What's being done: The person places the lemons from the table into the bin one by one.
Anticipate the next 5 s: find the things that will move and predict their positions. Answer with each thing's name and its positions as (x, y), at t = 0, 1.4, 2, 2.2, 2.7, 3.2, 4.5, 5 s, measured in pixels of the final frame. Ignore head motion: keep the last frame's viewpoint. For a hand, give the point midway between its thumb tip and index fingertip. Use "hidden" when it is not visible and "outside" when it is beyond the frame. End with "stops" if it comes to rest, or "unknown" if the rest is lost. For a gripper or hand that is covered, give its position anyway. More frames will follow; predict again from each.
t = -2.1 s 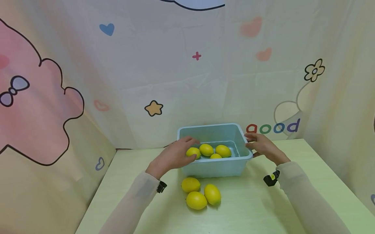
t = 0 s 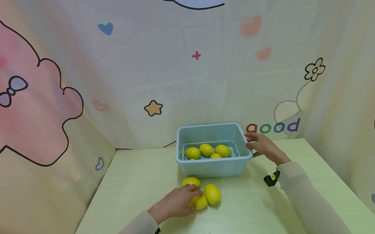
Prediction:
yellow lemon: (199, 201) (198, 208) (195, 193) (194, 185) (193, 169) (195, 154) (196, 130) (192, 130)
left hand: (201, 195) (204, 203) (200, 189) (199, 183) (198, 167) (201, 152) (202, 130) (198, 132)

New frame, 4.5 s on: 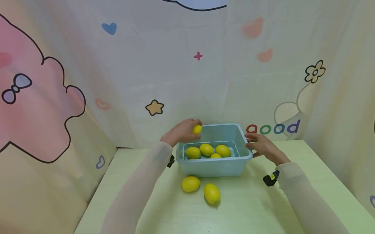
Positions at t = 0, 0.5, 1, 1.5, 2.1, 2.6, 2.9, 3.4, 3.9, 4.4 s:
yellow lemon: (197, 129) (193, 130) (191, 133) (192, 135) (198, 145) (203, 157) stops
left hand: (202, 130) (199, 131) (198, 132) (200, 134) (199, 134) (199, 133) (199, 133) (201, 138) (206, 143) (209, 149)

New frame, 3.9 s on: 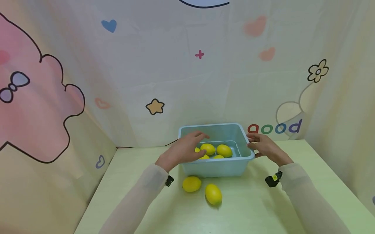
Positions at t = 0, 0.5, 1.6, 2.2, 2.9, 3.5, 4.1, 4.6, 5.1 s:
yellow lemon: (213, 194) (213, 194) (213, 194) (213, 194) (215, 199) (215, 205) (211, 199) (208, 189) (208, 173)
left hand: (208, 143) (211, 149) (219, 186) (221, 191) (220, 197) (218, 202) (214, 197) (213, 187) (212, 172)

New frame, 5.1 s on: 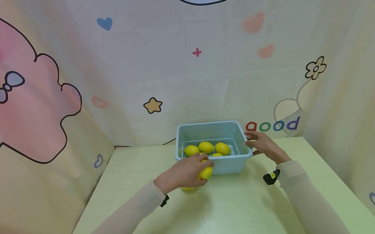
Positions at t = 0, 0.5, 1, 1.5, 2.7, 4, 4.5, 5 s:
yellow lemon: (206, 171) (205, 153) (203, 140) (201, 129) (196, 128) (196, 137) (189, 153) (189, 153)
left hand: (210, 170) (210, 153) (209, 142) (206, 131) (202, 131) (204, 136) (204, 133) (205, 132)

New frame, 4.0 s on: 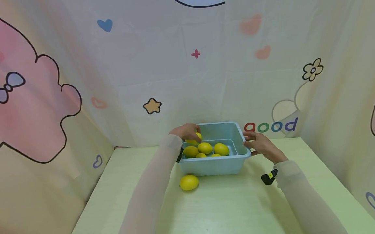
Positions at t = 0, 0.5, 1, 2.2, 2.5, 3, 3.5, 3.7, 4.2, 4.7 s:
yellow lemon: (195, 138) (188, 154) stops
left hand: (203, 136) (203, 133) (203, 133) (200, 144) (199, 148) (197, 156) (196, 167) (196, 171) (195, 173) (196, 177)

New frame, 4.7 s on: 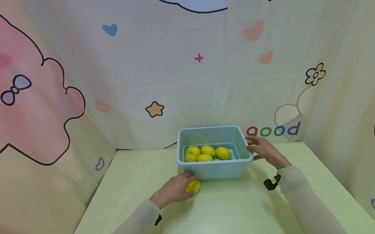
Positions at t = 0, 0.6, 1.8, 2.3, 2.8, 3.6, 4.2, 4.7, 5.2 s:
yellow lemon: (193, 187) (195, 193) (198, 195) (198, 184) (196, 172) (191, 154) (192, 140) (197, 134) (199, 131)
left hand: (198, 181) (200, 189) (203, 191) (202, 180) (200, 170) (196, 152) (197, 140) (202, 135) (203, 132)

